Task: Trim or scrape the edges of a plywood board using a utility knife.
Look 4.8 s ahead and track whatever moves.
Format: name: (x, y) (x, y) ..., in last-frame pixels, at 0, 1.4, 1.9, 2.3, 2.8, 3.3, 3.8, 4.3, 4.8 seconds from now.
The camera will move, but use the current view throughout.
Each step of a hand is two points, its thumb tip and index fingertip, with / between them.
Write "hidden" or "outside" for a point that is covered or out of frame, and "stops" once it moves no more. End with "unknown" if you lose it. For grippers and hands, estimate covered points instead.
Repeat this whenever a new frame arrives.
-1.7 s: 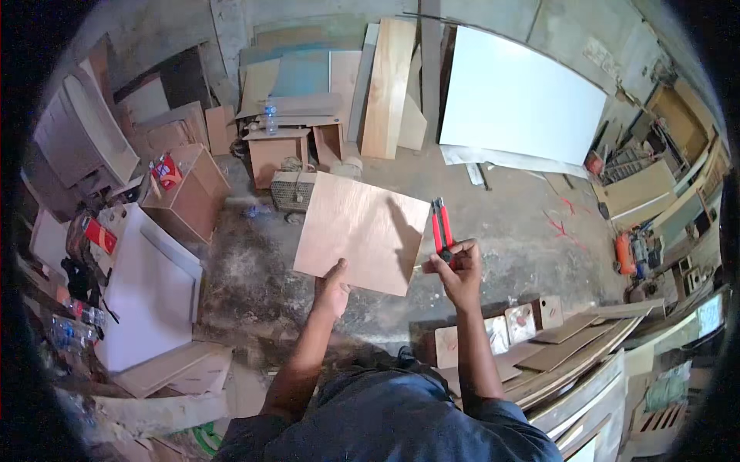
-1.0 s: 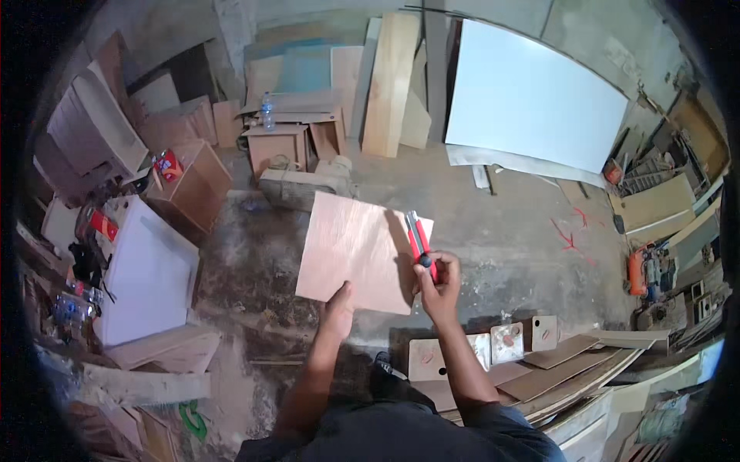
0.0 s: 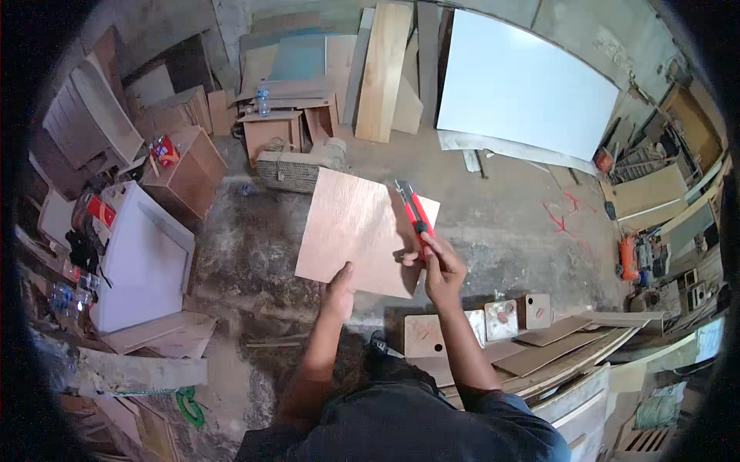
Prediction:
square plywood board: (365, 233) (386, 270) (393, 268) (410, 271) (413, 280) (431, 286) (442, 294) (444, 295) (450, 294)
red utility knife: (416, 219) (465, 269) (486, 268) (513, 266) (516, 273) (526, 282) (520, 287) stops
left hand: (349, 268)/(345, 253) (363, 316)/(350, 284) (370, 316)/(348, 279) (384, 319)/(368, 280) (385, 324)/(367, 286) (407, 327)/(392, 291) (418, 329)/(409, 296) (419, 330)/(410, 294) (424, 328)/(415, 292)
right hand: (427, 249)/(423, 236) (460, 295)/(479, 281) (479, 292)/(496, 285) (504, 290)/(521, 270) (503, 295)/(524, 280) (514, 303)/(525, 285) (509, 306)/(519, 294) (500, 315)/(516, 302) (506, 314)/(520, 303)

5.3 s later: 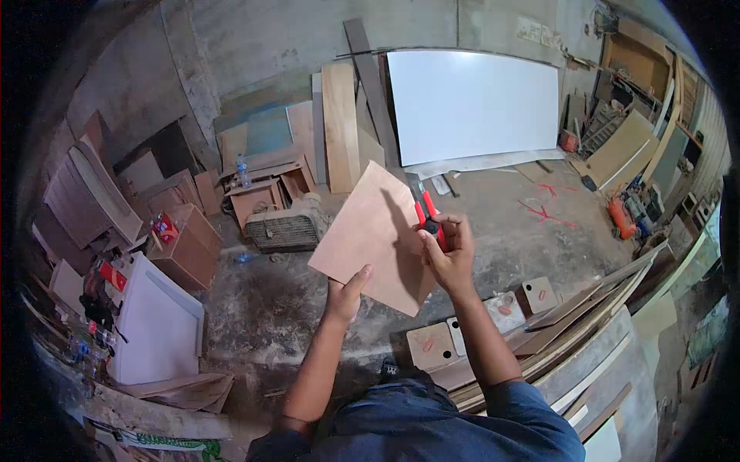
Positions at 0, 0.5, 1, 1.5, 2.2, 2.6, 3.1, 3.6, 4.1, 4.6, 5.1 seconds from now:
square plywood board: (380, 238) (375, 237) (372, 237) (367, 232) (368, 228) (355, 228) (344, 223) (350, 213) (347, 232) (352, 235) (346, 240)
red utility knife: (427, 213) (423, 214) (418, 214) (412, 214) (405, 216) (414, 214) (410, 207) (333, 226) (350, 199) (371, 181) (345, 220)
left hand: (368, 269)/(356, 246) (363, 268)/(352, 247) (358, 267)/(345, 246) (355, 264)/(342, 242) (351, 261)/(341, 244) (345, 262)/(329, 242) (336, 247)/(323, 228) (342, 251)/(338, 232) (345, 257)/(338, 241) (343, 261)/(335, 245) (340, 265)/(334, 252)
right hand: (422, 232)/(434, 220) (420, 234)/(439, 221) (417, 234)/(435, 223) (413, 233)/(431, 222) (409, 236)/(412, 222) (412, 230)/(422, 206) (408, 218)/(408, 210) (341, 237)/(353, 218) (358, 212)/(372, 197) (373, 196)/(388, 186) (355, 232)/(365, 212)

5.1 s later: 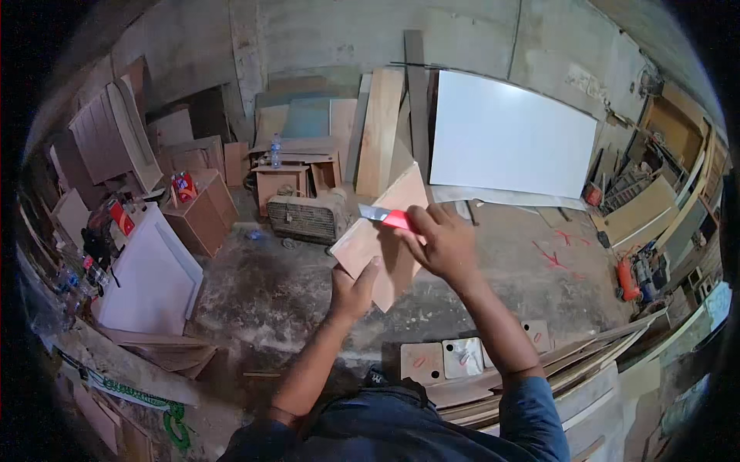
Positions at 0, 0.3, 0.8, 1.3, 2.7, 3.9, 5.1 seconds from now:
red utility knife: (393, 218) (417, 201) (409, 221) (437, 190) (421, 203) (409, 213) (423, 219)
left hand: (375, 261)/(371, 247) (375, 263)/(373, 256) (365, 268)/(367, 243) (365, 266)/(366, 242) (365, 264)/(361, 255) (370, 269)/(367, 256) (368, 277)/(368, 253)
right hand: (400, 232)/(414, 216) (420, 213)/(435, 205) (416, 230)/(426, 217) (439, 200)/(450, 194) (417, 222)/(431, 213) (412, 229)/(427, 218) (428, 229)/(441, 220)

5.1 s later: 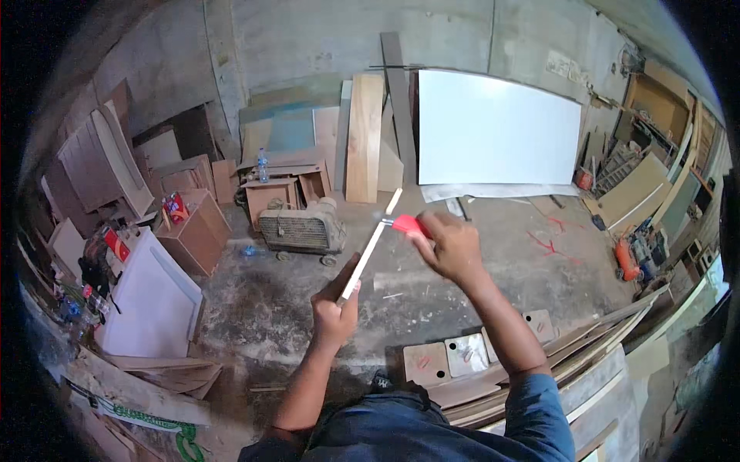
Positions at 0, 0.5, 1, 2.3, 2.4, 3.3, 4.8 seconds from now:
square plywood board: (370, 246) (374, 249) (366, 253) (351, 266) (350, 266) (312, 274) (355, 290)
red utility knife: (405, 224) (433, 199) (422, 212) (406, 219) (406, 219) (481, 203) (439, 222)
left hand: (355, 286)/(354, 262) (356, 289)/(357, 267) (350, 289)/(348, 271) (336, 305)/(333, 286) (335, 305)/(333, 285) (290, 296)/(279, 282) (321, 294)/(315, 277)
right hand: (411, 233)/(423, 223) (434, 208)/(447, 207) (422, 222)/(437, 216) (407, 230)/(426, 222) (406, 231)/(426, 223) (478, 204)/(483, 210) (439, 244)/(442, 227)

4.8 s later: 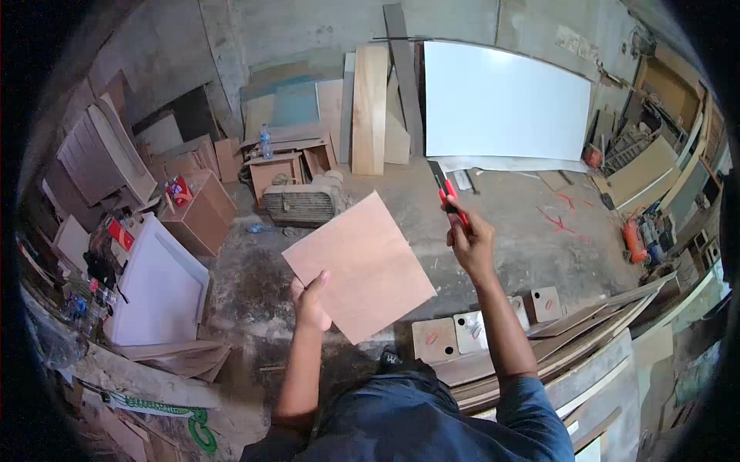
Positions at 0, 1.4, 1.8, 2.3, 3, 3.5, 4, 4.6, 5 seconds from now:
square plywood board: (361, 268) (366, 266) (366, 275) (383, 276) (391, 259) (387, 242) (388, 252) (386, 268) (374, 261)
red utility knife: (449, 194) (455, 193) (460, 198) (427, 225) (442, 216) (413, 249) (436, 219) (484, 186) (441, 220)
left hand: (325, 273)/(319, 255) (332, 272)/(324, 255) (334, 281)/(326, 263) (347, 276)/(343, 265) (380, 274)/(380, 262) (375, 281)/(373, 251) (376, 287)/(382, 258) (369, 306)/(374, 281) (367, 296)/(374, 272)
right hand: (449, 218)/(453, 199) (460, 212)/(454, 200) (456, 218)/(455, 204) (429, 243)/(439, 214) (437, 231)/(443, 216) (407, 259)/(437, 251) (423, 228)/(450, 226) (468, 187)/(484, 201) (435, 222)/(456, 229)

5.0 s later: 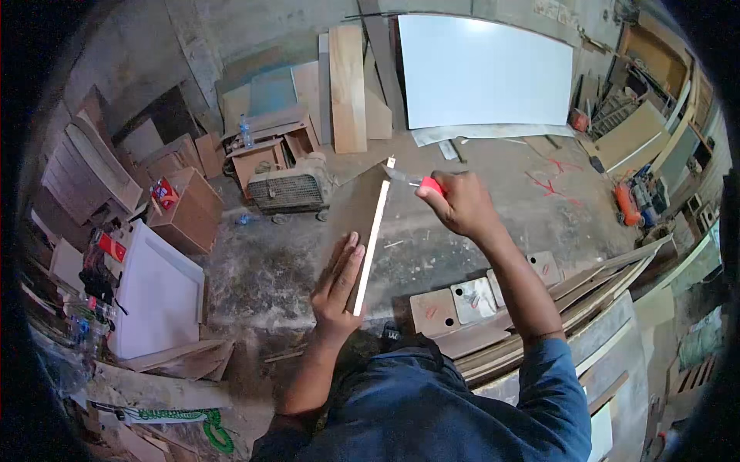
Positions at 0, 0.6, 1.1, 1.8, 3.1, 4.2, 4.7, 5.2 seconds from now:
square plywood board: (358, 233) (350, 254) (355, 248) (349, 234) (338, 221) (342, 230) (341, 233) (341, 236)
red utility knife: (425, 185) (476, 140) (442, 177) (459, 209) (390, 260) (425, 206) (407, 223) (413, 216)
left hand: (355, 271)/(359, 245) (341, 290)/(332, 266) (304, 264)/(298, 245) (295, 253)/(300, 235) (334, 251)/(343, 235) (334, 262)/(345, 247) (336, 266)/(345, 254) (336, 271)/(343, 259)
right hand: (419, 187)/(443, 194) (462, 141)/(476, 159) (425, 185)/(438, 196) (427, 221)/(425, 213) (380, 273)/(411, 259) (410, 214)/(436, 219) (404, 223)/(431, 225) (410, 212)/(438, 214)

